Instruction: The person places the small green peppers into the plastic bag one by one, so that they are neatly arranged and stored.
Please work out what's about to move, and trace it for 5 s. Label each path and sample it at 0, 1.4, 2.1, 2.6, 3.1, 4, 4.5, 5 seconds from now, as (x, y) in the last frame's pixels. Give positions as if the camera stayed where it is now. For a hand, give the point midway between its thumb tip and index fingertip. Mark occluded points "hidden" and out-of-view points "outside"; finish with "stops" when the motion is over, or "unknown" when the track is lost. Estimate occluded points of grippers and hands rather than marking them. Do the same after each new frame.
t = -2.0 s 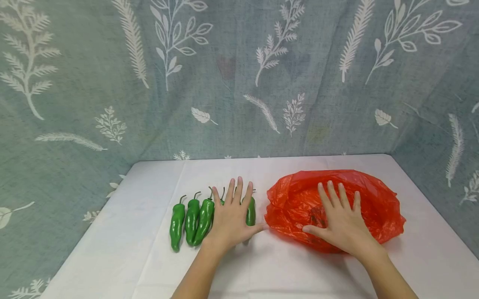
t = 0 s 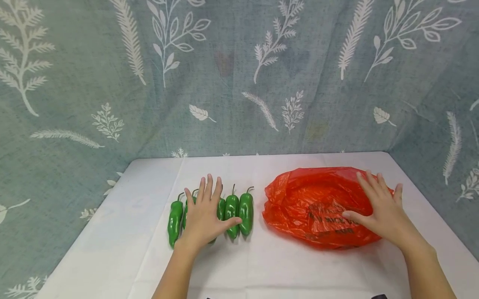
small green pepper: (174, 222) (174, 222) (174, 222) (172, 222) (169, 221) (172, 204) (189, 189) (211, 182)
left hand: (222, 199) (172, 200) (169, 204) (166, 208) (164, 211) (168, 197) (186, 183) (208, 175)
right hand: (339, 192) (367, 195) (364, 203) stops

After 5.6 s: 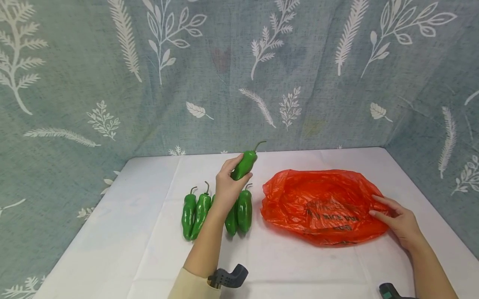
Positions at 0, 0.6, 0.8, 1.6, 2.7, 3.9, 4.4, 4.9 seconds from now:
small green pepper: (242, 169) (284, 169) (298, 174) (320, 189) (312, 191) stops
left hand: (239, 164) (281, 165) (294, 171) (314, 188) (313, 189) (302, 194) (284, 193) (255, 189)

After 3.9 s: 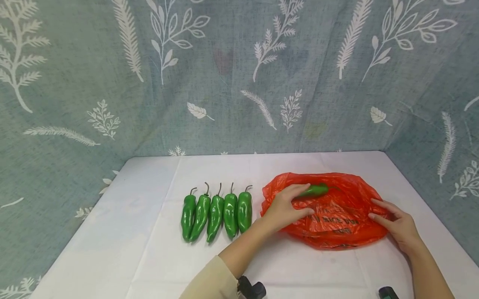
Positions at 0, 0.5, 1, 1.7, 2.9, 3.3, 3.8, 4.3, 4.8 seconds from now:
small green pepper: (187, 217) (187, 217) (187, 217) (187, 217) (187, 217) (187, 217) (185, 217) (180, 215) (178, 212)
left hand: (303, 196) (285, 195) (257, 190) (224, 184) (184, 186) (181, 193) (178, 198) (172, 200) (172, 201)

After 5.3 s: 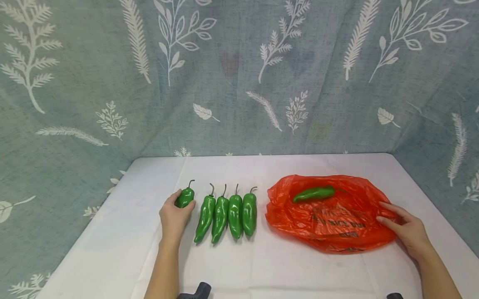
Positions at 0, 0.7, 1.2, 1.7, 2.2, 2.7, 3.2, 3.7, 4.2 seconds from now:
small green pepper: (183, 204) (194, 197) (210, 197) (231, 194) (253, 190) (282, 192) (306, 196) (323, 201) (326, 205)
left hand: (178, 195) (191, 189) (208, 190) (229, 188) (252, 185) (281, 187) (304, 192) (323, 199) (327, 201)

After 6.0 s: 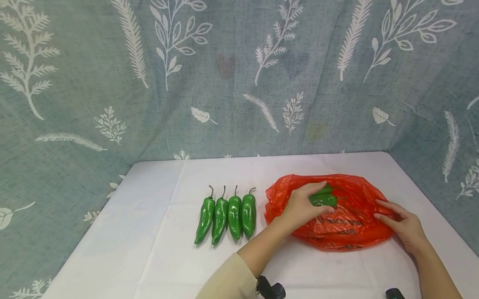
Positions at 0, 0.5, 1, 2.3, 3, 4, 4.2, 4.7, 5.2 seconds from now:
small green pepper: (205, 219) (205, 219) (205, 219) (205, 219) (205, 219) (203, 214) (202, 213) (202, 210) (209, 206)
left hand: (321, 193) (305, 188) (282, 185) (215, 189) (200, 197) (200, 207) (198, 206) (199, 202) (207, 199)

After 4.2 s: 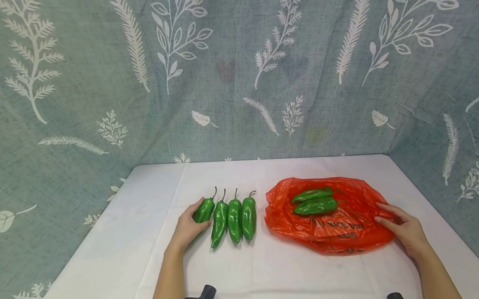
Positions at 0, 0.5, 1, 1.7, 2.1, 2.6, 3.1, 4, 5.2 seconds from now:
small green pepper: (202, 215) (202, 212) (209, 208) (233, 197) (255, 199) (286, 200) (312, 210) (326, 219) (329, 222)
left hand: (198, 209) (199, 205) (207, 202) (232, 195) (253, 197) (282, 201) (307, 210) (318, 218) (301, 211)

